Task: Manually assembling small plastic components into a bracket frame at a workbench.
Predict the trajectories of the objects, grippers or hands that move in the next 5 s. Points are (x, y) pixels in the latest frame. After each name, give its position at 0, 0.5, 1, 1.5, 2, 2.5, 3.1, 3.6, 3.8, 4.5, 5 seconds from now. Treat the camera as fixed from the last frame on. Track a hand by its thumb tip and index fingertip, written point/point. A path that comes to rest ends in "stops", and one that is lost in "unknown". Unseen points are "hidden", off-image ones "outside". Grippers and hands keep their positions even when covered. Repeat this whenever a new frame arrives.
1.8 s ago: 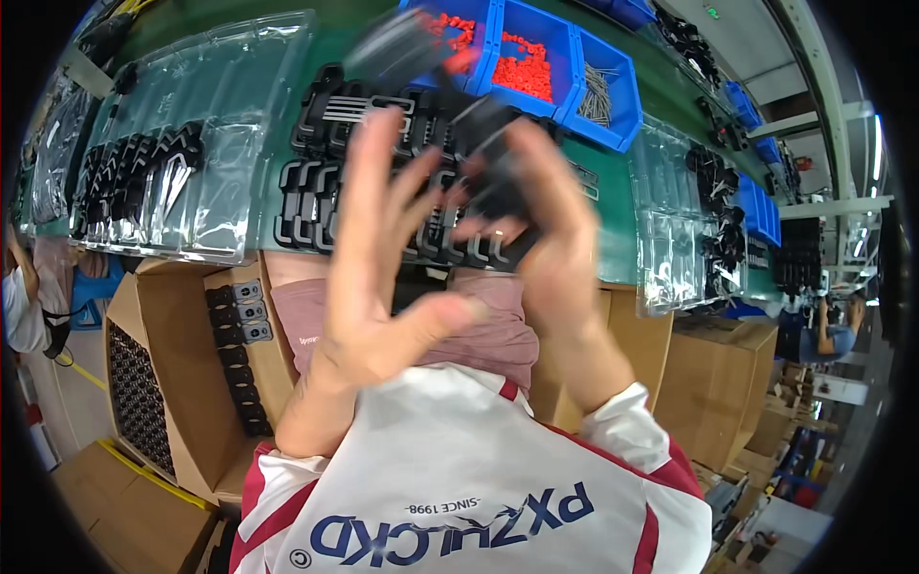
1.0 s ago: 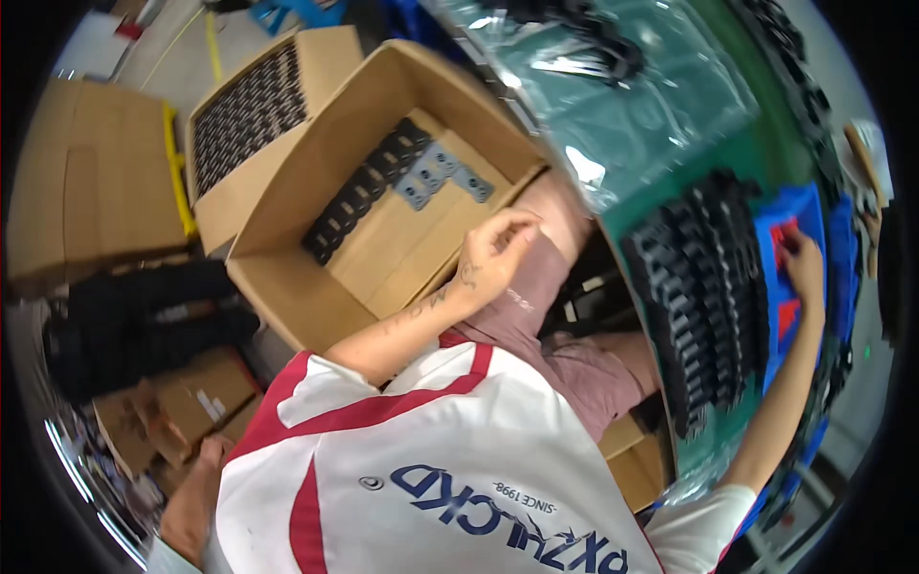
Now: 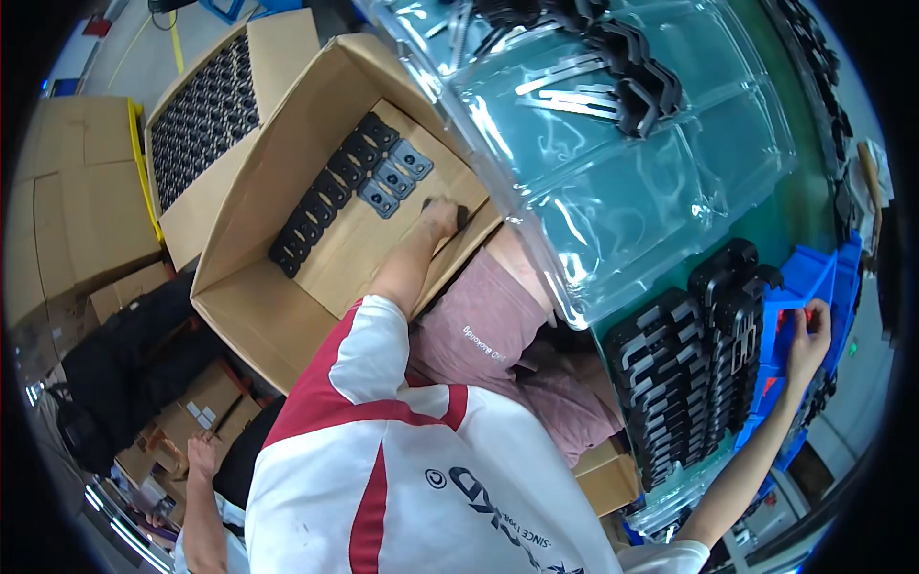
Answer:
black plastic base plate: (451, 214) (415, 248) (444, 371) (646, 518) (644, 522) (645, 513) (649, 519) (646, 521) (646, 525) (630, 508) (655, 147)
small red plastic slider: hidden hidden (785, 408) (642, 476) (647, 479) (649, 474) (652, 476) (651, 477) (652, 481) (636, 470) (672, 91)
black corner clamp with metal arm: hidden hidden hidden hidden hidden (684, 528) (691, 502) (667, 489) (665, 487) (655, 492) (720, 84)
left hand: (454, 208)/(452, 205) (415, 241)/(416, 238) (411, 338)/(446, 296) (612, 506)/(645, 449) (627, 505)/(647, 466) (633, 492)/(656, 458) (634, 488)/(653, 459) (637, 493)/(648, 452) (636, 500)/(648, 454) (616, 480)/(624, 465) (672, 136)/(657, 117)
right hand: (804, 308)/(805, 300) (800, 300)/(803, 288) (784, 408)/(789, 396) (631, 480)/(653, 475) (691, 500)/(706, 498) (677, 533)/(684, 529) (696, 514)/(712, 491) (665, 500)/(693, 475) (659, 501)/(691, 474) (638, 519)/(694, 469) (650, 515)/(690, 466)

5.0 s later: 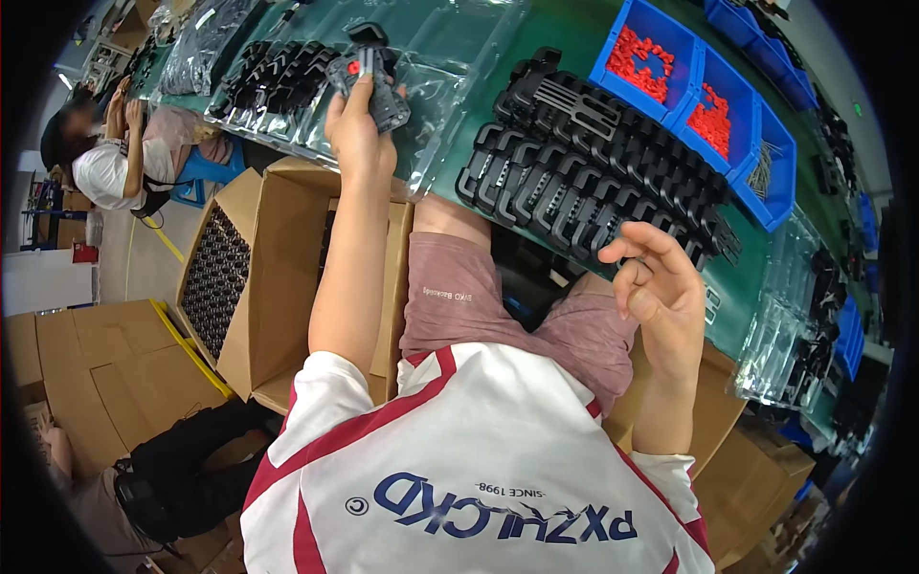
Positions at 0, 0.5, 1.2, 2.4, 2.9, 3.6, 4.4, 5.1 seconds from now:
black plastic base plate: (368, 92) (596, 314) (590, 331) (596, 292) (603, 270) (606, 267) (603, 266) (620, 311)
small red plastic slider: (353, 67) (625, 307) (619, 314) (613, 249) (616, 228) (614, 214) (615, 225) (633, 273)
black corner clamp with metal arm: (368, 40) (679, 313) (650, 330) (649, 237) (655, 216) (656, 197) (658, 207) (682, 264)
black corner clamp with metal arm: hidden (626, 246) (628, 282) (590, 213) (594, 189) (600, 174) (589, 183) (606, 224)
wide black clamp with slotted metal plate: hidden hidden hidden (692, 290) (687, 302) (591, 301) (585, 310) (583, 355)
left hand: (367, 81)/(371, 79) (605, 334)/(617, 283) (586, 336)/(599, 321) (599, 264)/(595, 279) (604, 242)/(593, 261) (605, 226)/(602, 250) (586, 303)/(603, 256) (589, 342)/(582, 194)
right hand: (627, 302)/(630, 229) (641, 263)/(643, 225) (655, 280)/(649, 252) (695, 308)/(715, 291) (668, 334)/(695, 314) (604, 355)/(608, 353) (597, 358)/(605, 351) (612, 331)/(645, 260)

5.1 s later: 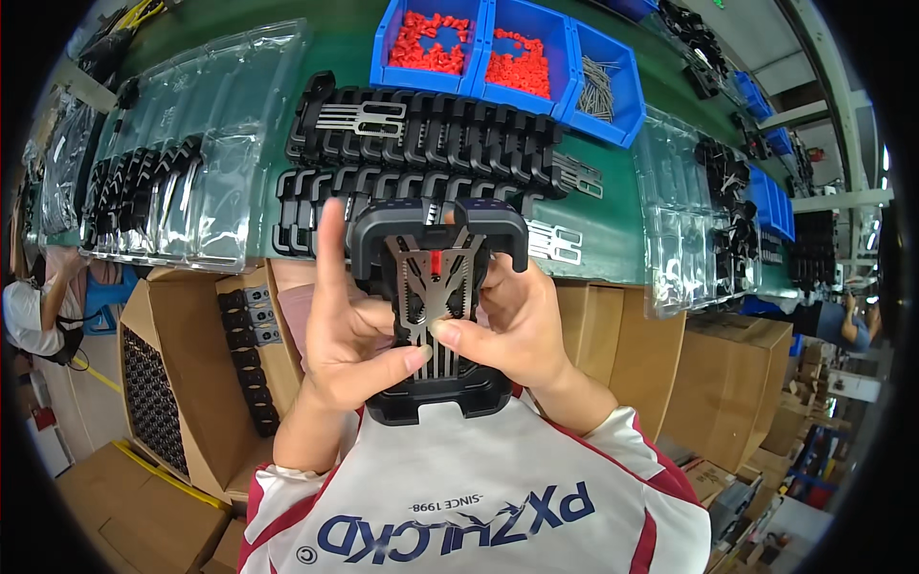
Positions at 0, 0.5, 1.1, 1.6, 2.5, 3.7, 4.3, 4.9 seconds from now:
black plastic base plate: (437, 309) (351, 308) (372, 289) (398, 284) (406, 289) (416, 298) (395, 294) (409, 315)
small red plastic slider: (435, 264) (338, 260) (360, 243) (387, 233) (397, 242) (410, 250) (385, 243) (406, 270)
black corner clamp with metal arm: (491, 230) (379, 203) (397, 186) (413, 176) (418, 193) hidden (415, 196) (454, 220)
black corner clamp with metal arm: (383, 230) (276, 233) (314, 209) (343, 200) (361, 207) (376, 215) (358, 222) (363, 247)
wide black clamp with slotted metal plate: (437, 359) (369, 363) (386, 347) (408, 337) (414, 348) (421, 359) (404, 352) (415, 371)
small red gear: hidden hidden hidden (383, 274) (387, 297) (393, 308) (383, 300) (394, 326)
left hand: (419, 351)/(346, 212) (345, 365)/(249, 239) (359, 342)/(281, 228) (382, 333)/(304, 214) (394, 342)/(327, 217) (392, 338)/(315, 227) (394, 335)/(317, 232) (396, 347)/(309, 244)
right hand: (440, 331)/(447, 243) (505, 70)/(498, 59) (505, 47)/(506, 40) (409, 278)/(395, 265) (398, 310)/(397, 291) (389, 322)/(404, 293) (386, 314)/(393, 271) (391, 350)/(374, 299)

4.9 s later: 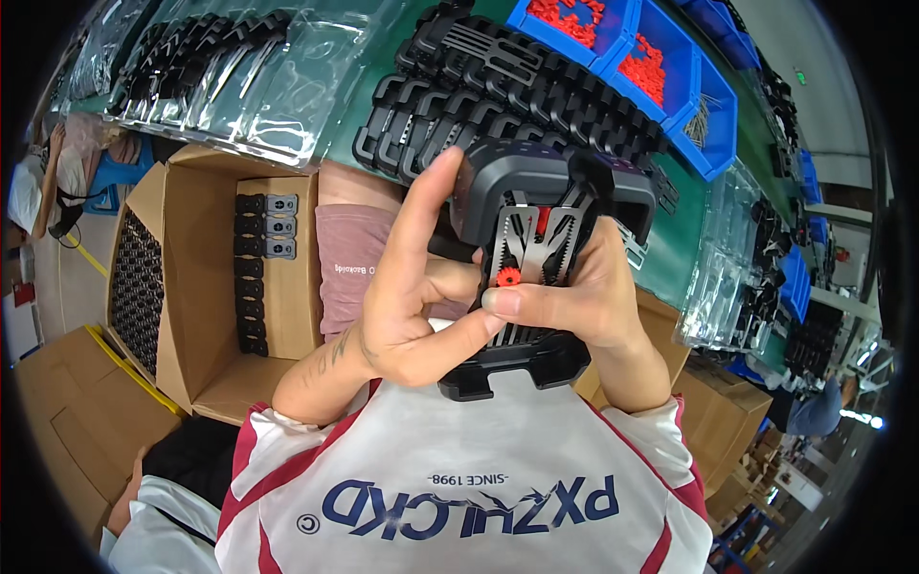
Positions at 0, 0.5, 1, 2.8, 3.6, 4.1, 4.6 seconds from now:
black plastic base plate: (530, 270) (505, 246) (480, 225) (497, 255) (482, 259) (461, 242) (463, 235)
small red plastic slider: (543, 221) (513, 190) (485, 170) (505, 198) (479, 201) (460, 186) (463, 181)
black corner clamp with metal arm: (615, 189) (587, 147) (555, 120) (580, 156) (547, 160) (520, 142) (521, 137)
black corner clamp with metal arm: (501, 179) (463, 132) (442, 112) (449, 138) (416, 157) (396, 137) (400, 135)
wide black clamp with slotted metal plate: (518, 333) (497, 315) (477, 295) (491, 322) (488, 321) (470, 306) (474, 300)
small red gear: (508, 277) (482, 248) (461, 229) (475, 253) (459, 262) (441, 245) (444, 239)
small red gear: hidden hidden hidden (522, 256) (503, 261) (485, 243) (487, 237)
left hand: (491, 300)/(445, 152) (464, 289)/(410, 136) (448, 282)/(389, 122) (473, 284)/(397, 135) (450, 298)/(374, 144) (434, 284)/(352, 141) (438, 283)/(361, 136)
right hand: (492, 302)/(489, 241) (550, 291)/(530, 227) (625, 55)/(621, 52) (515, 269)/(532, 244) (698, 111)/(701, 105) (706, 113)/(702, 108) (696, 119)/(691, 118)

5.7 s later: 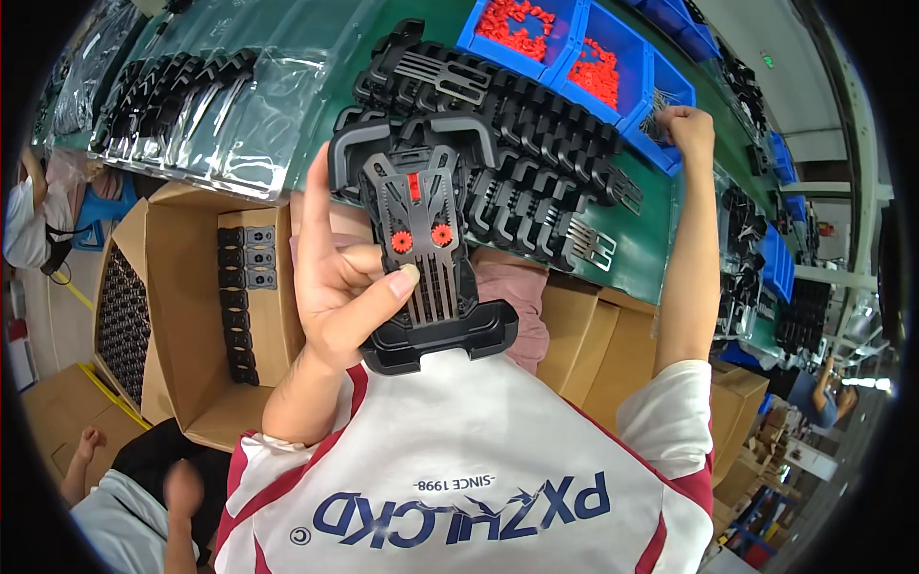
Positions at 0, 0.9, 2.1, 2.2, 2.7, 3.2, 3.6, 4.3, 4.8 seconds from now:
black plastic base plate: (421, 241) (443, 217) (447, 224) (448, 225) (455, 224) (485, 246) (510, 255) (498, 216) (534, 227)
small red plastic slider: (415, 187) (438, 164) (441, 170) (444, 170) (451, 174) (491, 197) (524, 206) (507, 173) (531, 187)
black corner clamp with metal arm: (462, 136) (485, 113) (491, 119) (493, 120) (499, 124) (525, 167) (547, 177) (530, 135) (550, 142)
black corner clamp with metal arm: (358, 148) (403, 126) (400, 128) (405, 127) (419, 136) (457, 151) (516, 160) (498, 138) (507, 157)
wide black clamp with slotted metal plate: (434, 298) (450, 280) (450, 292) (449, 292) (458, 291) (492, 297) (502, 302) (491, 268) (540, 273)
small red gear: (402, 241) (428, 218) (429, 222) (432, 223) (440, 226) (475, 243) (505, 245) (489, 213) (524, 227)
small red gear: (441, 234) (461, 207) (464, 215) (466, 215) (471, 216) (501, 243) (519, 247) (506, 210) (543, 216)
thin metal coil spring: (661, 115) (447, 255) (449, 267) (451, 266) (458, 260) (486, 287) (501, 293) (490, 259) (535, 265)
thin metal coil spring: hidden hidden (486, 267) (477, 262) (472, 265) (499, 285) (508, 293) (500, 257) (545, 259)
black plastic cover plate: hidden hidden hidden hidden hidden hidden hidden (548, 303) (600, 347)
left hand: (402, 267)/(326, 154) (422, 255)/(347, 141) (419, 258)/(346, 137) (423, 261)/(350, 139) (429, 261)/(352, 145) (476, 272)/(429, 155) (507, 280)/(494, 165) (496, 248)/(479, 182) (529, 257)/(526, 213)
right hand: (666, 117)/(666, 113) (459, 279)/(462, 251) (468, 284)/(468, 255) (466, 285)/(468, 253) (470, 284)/(471, 252) (572, 310)/(574, 301) (520, 342)/(523, 341) (543, 302)/(546, 299) (613, 362)/(604, 341)

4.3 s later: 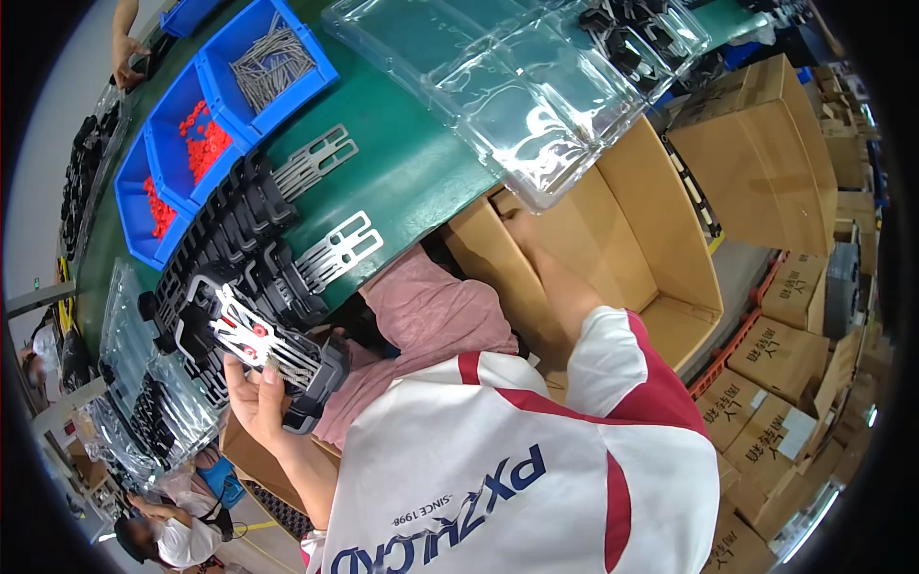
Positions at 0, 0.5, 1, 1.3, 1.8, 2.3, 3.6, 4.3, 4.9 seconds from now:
black plastic base plate: (258, 342) (261, 337) (245, 387) (248, 384) (237, 387) (245, 385) (250, 415) (254, 402) (230, 426)
small red plastic slider: (227, 321) (226, 329) (217, 383) (221, 382) (214, 385) (232, 391) hidden hidden hidden
black corner clamp with metal arm: (205, 287) (197, 297) (188, 361) (190, 356) (188, 358) (208, 360) (237, 383) (233, 363) (239, 425)
black corner clamp with metal arm: (191, 334) (193, 352) (199, 409) (204, 407) (206, 414) (249, 428) (239, 435) (222, 402) (232, 437)
wide black clamp with slotted metal plate: (297, 367) (304, 351) (282, 389) (283, 388) (263, 385) (259, 375) hidden (288, 431) hidden
small red gear: (248, 353) (255, 349) (245, 397) (248, 395) (240, 396) (251, 394) hidden hidden hidden
small red gear: (260, 329) (258, 322) (241, 374) (244, 372) (232, 373) (236, 370) hidden hidden hidden
thin metal coil spring: (289, 364) (294, 352) (276, 394) (276, 392) (259, 389) (256, 382) hidden hidden hidden
thin metal coil spring: (297, 352) (297, 337) (274, 381) (274, 379) (254, 376) (248, 372) hidden hidden hidden
black plastic cover plate: (507, 215) (522, 261) (452, 133) (419, 174) (438, 147) (257, 398) (261, 424) (254, 399) hidden
left hand: (266, 374)/(231, 340) (274, 364)/(253, 331) (255, 407)/(239, 387) (268, 407)/(245, 385) (255, 406)/(244, 397) (265, 402)/(247, 395) (264, 423)/(231, 401) (258, 416)/(238, 395) (251, 423)/(196, 414)
right hand: (500, 222)/(504, 213) (549, 264)/(524, 247) (479, 115)/(490, 90) (419, 118)/(382, 123) (420, 181)/(437, 101) (274, 418)/(210, 352) (273, 408)/(254, 394) (271, 402)/(277, 392) (240, 433)/(217, 411)

